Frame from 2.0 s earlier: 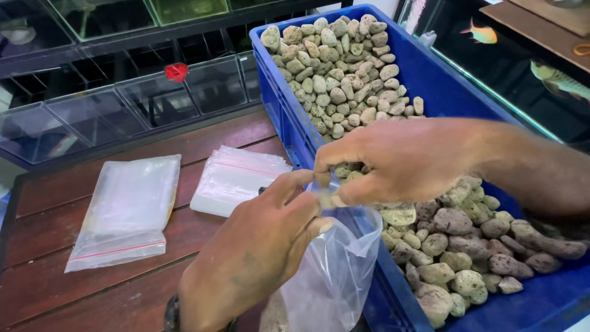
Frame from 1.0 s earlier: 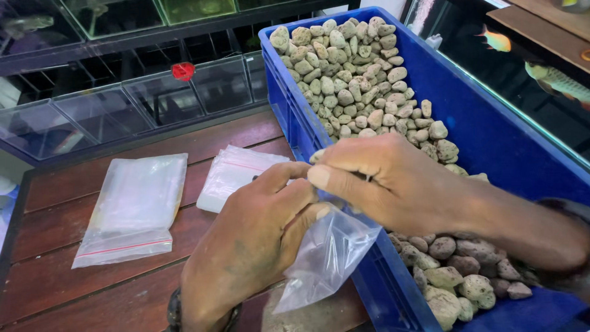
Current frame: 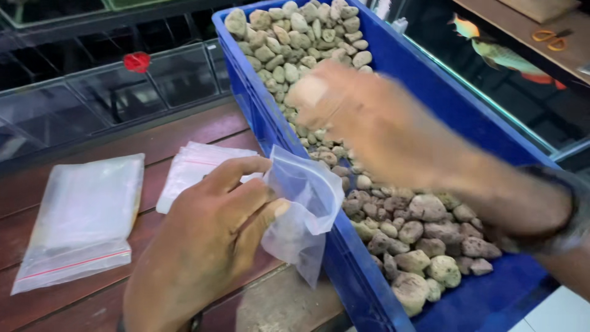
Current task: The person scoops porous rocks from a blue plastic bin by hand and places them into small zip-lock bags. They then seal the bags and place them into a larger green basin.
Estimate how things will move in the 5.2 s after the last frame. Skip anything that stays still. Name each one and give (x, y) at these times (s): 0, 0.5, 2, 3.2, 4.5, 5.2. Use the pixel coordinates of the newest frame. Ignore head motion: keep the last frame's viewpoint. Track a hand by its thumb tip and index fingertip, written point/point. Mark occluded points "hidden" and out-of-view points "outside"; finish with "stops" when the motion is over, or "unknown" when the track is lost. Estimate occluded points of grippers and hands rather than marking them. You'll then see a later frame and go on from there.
clear zip-lock bag: (300, 214) (302, 209) (296, 230) (294, 220) (292, 226) (284, 234)
handful of porous rocks: hidden hidden hidden (367, 225) (375, 211) hidden
left hand: (281, 207)/(267, 211) (272, 216)/(268, 211) (281, 211)/(270, 217) (275, 221)/(266, 222) (275, 223)/(267, 227) (265, 221)/(272, 218)
right hand: (301, 97)/(300, 126) (391, 209)/(377, 178) (298, 193)/(285, 180) (384, 255)/(338, 236) (387, 231)/(378, 225) (297, 235)/(282, 207)

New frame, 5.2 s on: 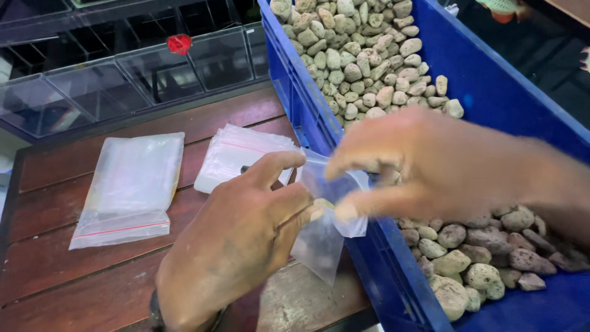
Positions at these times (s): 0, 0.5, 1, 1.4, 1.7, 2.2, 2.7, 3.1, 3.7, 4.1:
clear zip-lock bag: (324, 221) (306, 239) (281, 245) outside outside (165, 328) outside outside outside outside
left hand: (307, 207)/(314, 204) (272, 159)/(287, 163) (224, 206)/(227, 206) (102, 317)/(125, 304) outside outside outside/(99, 331) outside/(93, 331) outside/(91, 324) outside
right hand: (340, 224)/(324, 194) (353, 251)/(356, 250) (354, 238)/(365, 235) (265, 309)/(270, 297) outside (218, 280)/(216, 269) (203, 297)/(202, 268) (179, 302)/(190, 293) outside/(137, 309) outside

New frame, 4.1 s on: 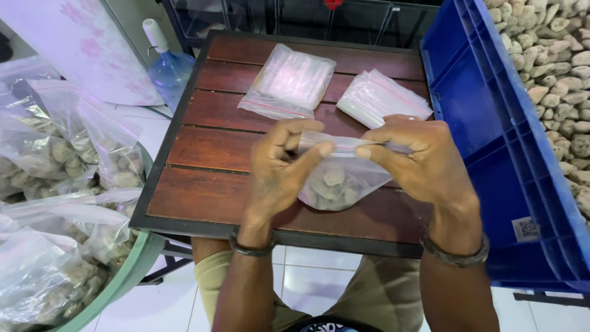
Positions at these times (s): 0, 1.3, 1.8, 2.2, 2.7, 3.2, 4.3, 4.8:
clear zip-lock bag: (341, 172) (312, 172) (140, 155) outside (56, 143) (71, 139) hidden hidden
clear zip-lock bag: hidden hidden hidden hidden hidden hidden (388, 108) (374, 135)
left hand: (330, 147)/(318, 127) (272, 174)/(258, 143) (141, 214)/(138, 176) (28, 179)/outside (64, 181)/(45, 162) (100, 187)/(79, 174) (354, 145)/(350, 128) (353, 133)/(348, 120)
right hand: (356, 149)/(357, 146) (342, 145)/(337, 145) (137, 102)/(144, 104) outside (71, 120)/(85, 123) (83, 126)/(100, 127) (409, 120)/(409, 118) (388, 124)/(397, 118)

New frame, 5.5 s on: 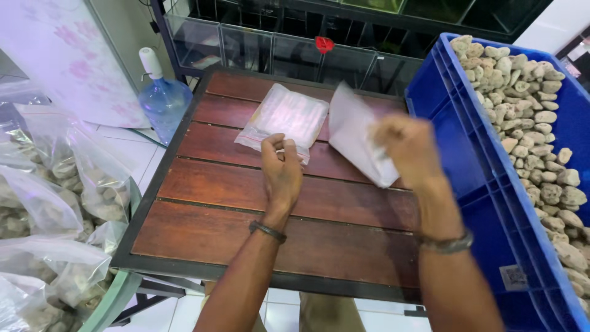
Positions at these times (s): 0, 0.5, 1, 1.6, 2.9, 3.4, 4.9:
clear zip-lock bag: (358, 134) (343, 121) (325, 153) (327, 154) (329, 158) (347, 152) (469, 172)
left hand: (289, 142)/(284, 136) (318, 150)/(321, 157) (336, 162)/(335, 166) (330, 166)/(337, 167) (341, 169)/(342, 172) (325, 165)/(322, 176) (452, 173)/(435, 163)
right hand: (375, 131)/(370, 138) (360, 123)/(357, 126) (346, 173)/(353, 174) (344, 175)/(346, 180) (347, 162)/(344, 168) (372, 137)/(384, 144) (526, 167)/(505, 170)

